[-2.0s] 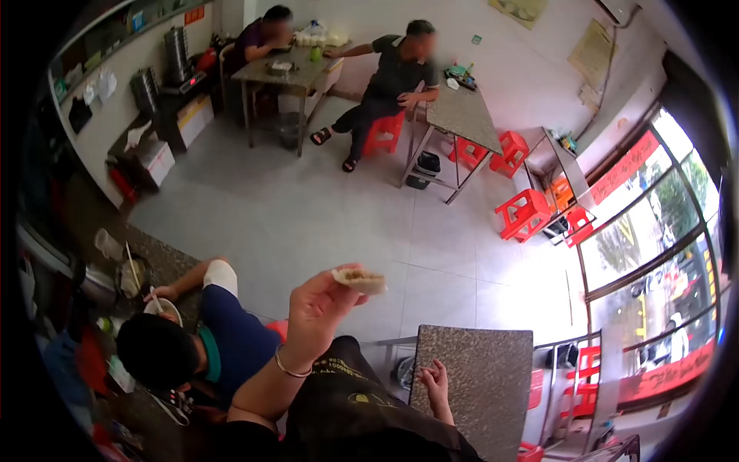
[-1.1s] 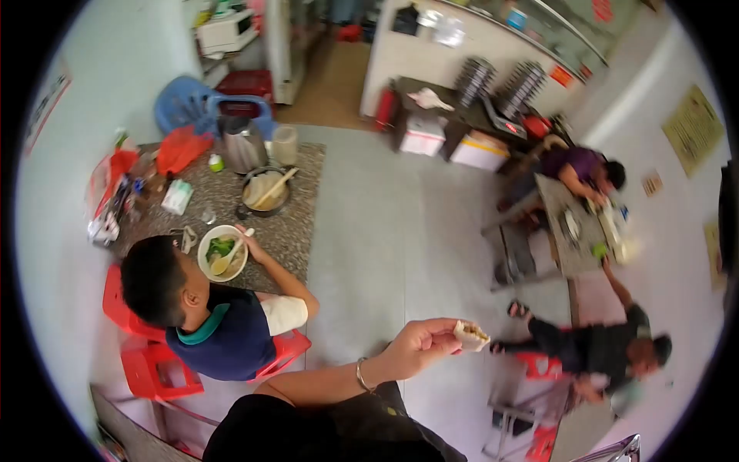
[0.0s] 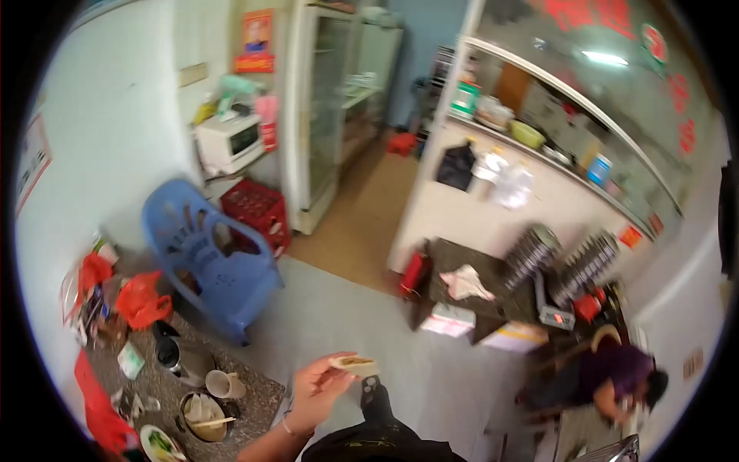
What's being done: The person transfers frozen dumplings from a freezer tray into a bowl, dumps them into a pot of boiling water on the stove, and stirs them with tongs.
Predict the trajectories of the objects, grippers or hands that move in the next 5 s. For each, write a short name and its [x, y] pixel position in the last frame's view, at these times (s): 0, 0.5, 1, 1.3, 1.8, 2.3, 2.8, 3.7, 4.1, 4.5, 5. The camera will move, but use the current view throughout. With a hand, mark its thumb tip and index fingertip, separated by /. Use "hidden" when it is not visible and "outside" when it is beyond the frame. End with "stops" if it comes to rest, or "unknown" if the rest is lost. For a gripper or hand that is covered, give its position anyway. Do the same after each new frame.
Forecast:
bitten filled bun: [356, 365] [304, 204] [289, 151] [345, 129] [402, 97] [386, 81] [382, 65] hidden hidden hidden hidden
yellow plastic-lined bowl: [527, 134] [527, 134] [527, 134] [527, 134] [523, 135] [534, 162] [448, 120] [369, 94] [346, 92] [349, 103] [349, 102]
sliding glass freezer lid: hidden hidden hidden [347, 93] [347, 93] [347, 93] [347, 93] [347, 93] [347, 93] [347, 93] [330, 86]
left hand: [349, 373]/[352, 354] [303, 217]/[300, 201] [291, 154]/[288, 147] [344, 130]/[346, 126] [401, 97]/[402, 95] [379, 83]/[383, 79] [377, 64]/[379, 65] [362, 83]/[361, 87] [346, 87]/[345, 90] [353, 94]/[350, 97] [354, 90]/[350, 94]
right hand: [451, 450]/[452, 449] [400, 231]/[398, 230] [368, 238]/[369, 238] [449, 176]/[452, 174] [509, 128]/[514, 122] [500, 151]/[507, 154] [388, 193]/[391, 199] [377, 90]/[376, 88] [360, 83]/[360, 84] [334, 91]/[331, 93] [326, 100]/[325, 101]

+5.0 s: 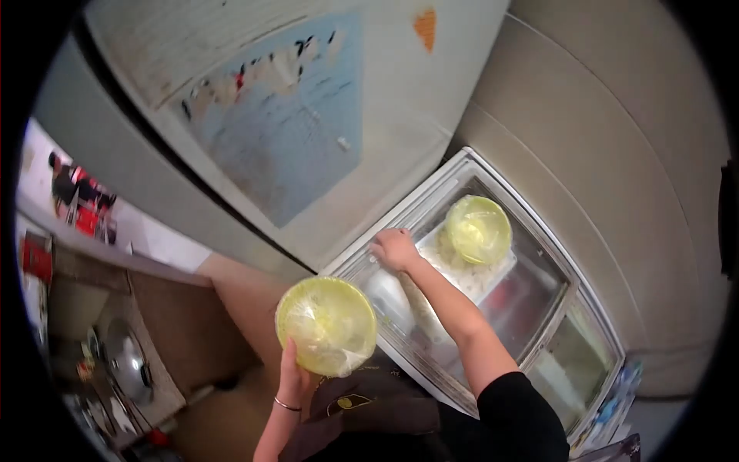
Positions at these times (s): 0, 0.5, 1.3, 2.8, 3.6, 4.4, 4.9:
yellow plastic-lined bowl: [326, 326] [334, 319] [365, 274] [376, 284] [377, 282] [385, 287] [384, 284]
sliding glass freezer lid: [464, 283] [501, 330] [534, 340] stops
left hand: [289, 339]/[305, 325] [299, 326]/[310, 317] [343, 271]/[341, 263] [357, 282]/[354, 270] [359, 281]/[358, 271] [364, 283]/[365, 276] [362, 279]/[365, 274]
right hand: [374, 249]/[380, 245] [436, 316]/[441, 316] [433, 300]/[438, 293] [438, 305]/[439, 297] [439, 279]/[441, 269] [439, 298]/[440, 291] [438, 290]/[445, 283]

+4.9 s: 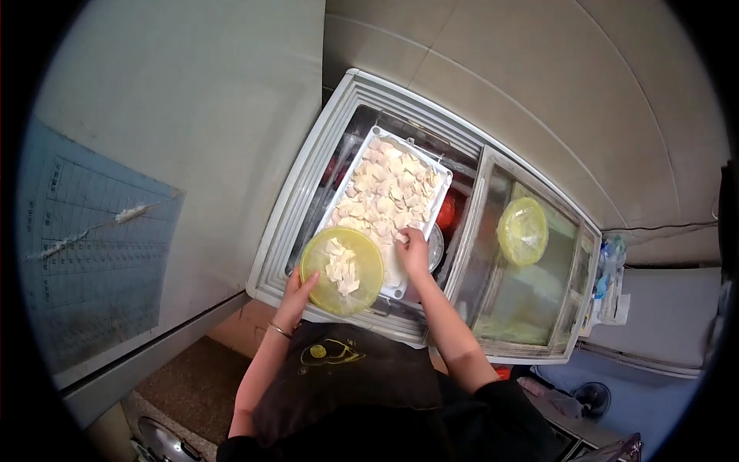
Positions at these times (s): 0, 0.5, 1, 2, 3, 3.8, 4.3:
right hand: [400, 241]/[405, 231] [406, 245]/[411, 231] [406, 232]/[409, 224] [407, 222]/[413, 217] [405, 235]/[397, 226] [395, 236]/[390, 226] [408, 225]/[406, 217]

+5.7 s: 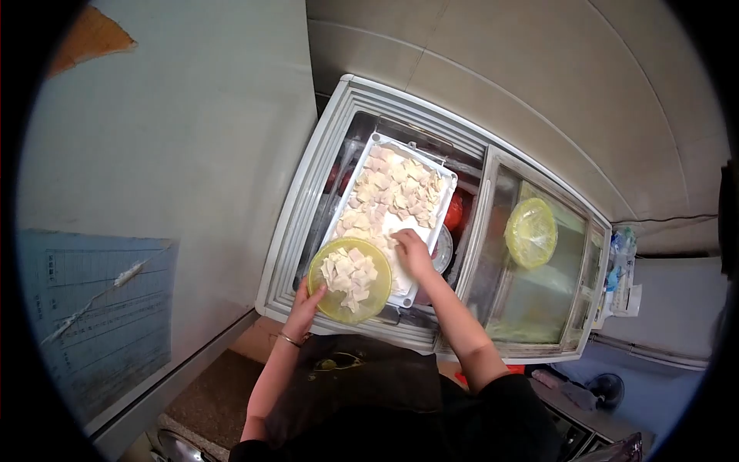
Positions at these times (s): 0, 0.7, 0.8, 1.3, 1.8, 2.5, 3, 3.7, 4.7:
yellow plastic-lined bowl: [350, 280] [338, 279] [334, 277] [349, 281] [338, 281] [322, 280] [335, 275] [324, 272] [334, 277]
left hand: [324, 286]/[322, 272] [311, 285]/[310, 271] [308, 285]/[307, 271] [322, 284]/[321, 270] [310, 283]/[313, 271] [293, 285]/[295, 272] [306, 278]/[308, 266] [295, 277]/[299, 266] [305, 278]/[308, 266]
right hand: [402, 247]/[394, 233] [389, 273]/[390, 259] [396, 267]/[397, 255] [400, 262]/[393, 238] [409, 251]/[407, 237] [385, 253]/[387, 245] [396, 249]/[393, 240] [410, 247]/[409, 237] [390, 253]/[385, 244]

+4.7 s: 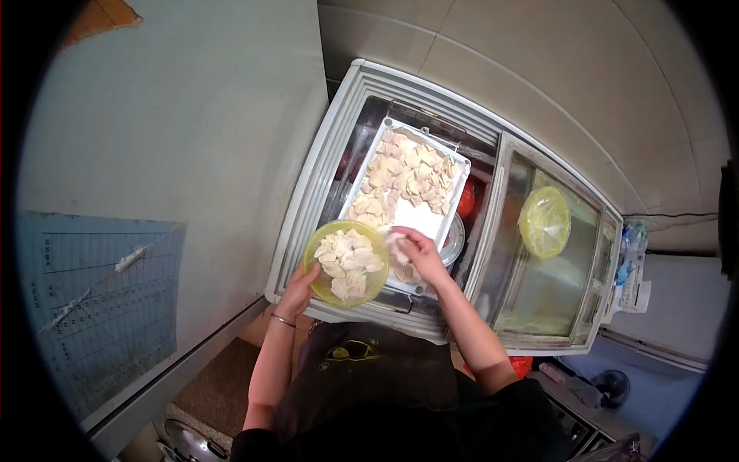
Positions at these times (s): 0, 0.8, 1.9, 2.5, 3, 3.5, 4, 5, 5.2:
right hand: [403, 239]/[398, 230] [392, 244]/[388, 228] [388, 226]/[390, 210] [394, 204]/[403, 200] [391, 229]/[390, 218] [408, 225]/[410, 215] [377, 217]/[381, 200] [391, 239]/[391, 232] [379, 233]/[378, 219]

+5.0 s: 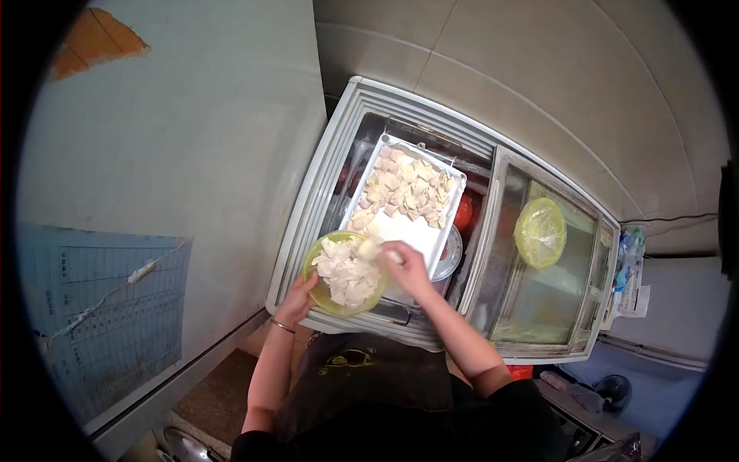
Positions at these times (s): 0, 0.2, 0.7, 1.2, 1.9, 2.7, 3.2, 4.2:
yellow plastic-lined bowl: [345, 273] [345, 275] [343, 271] [340, 268] [346, 266] [349, 261] [360, 261] [363, 268]
handful of frozen dumplings: hidden hidden hidden hidden hidden [424, 223] [410, 247] hidden
left hand: [314, 275]/[320, 266] [314, 274]/[322, 267] [313, 274]/[319, 264] [310, 273]/[317, 264] [317, 270]/[321, 259] [320, 267]/[324, 257] [332, 267]/[333, 256] [335, 272]/[336, 261]
right hand: [388, 253]/[388, 246] [376, 247]/[376, 234] [388, 249]/[392, 239] [408, 216]/[408, 203] [397, 229]/[403, 224] [427, 227]/[427, 218] [419, 241]/[418, 231] [421, 228]/[425, 221]

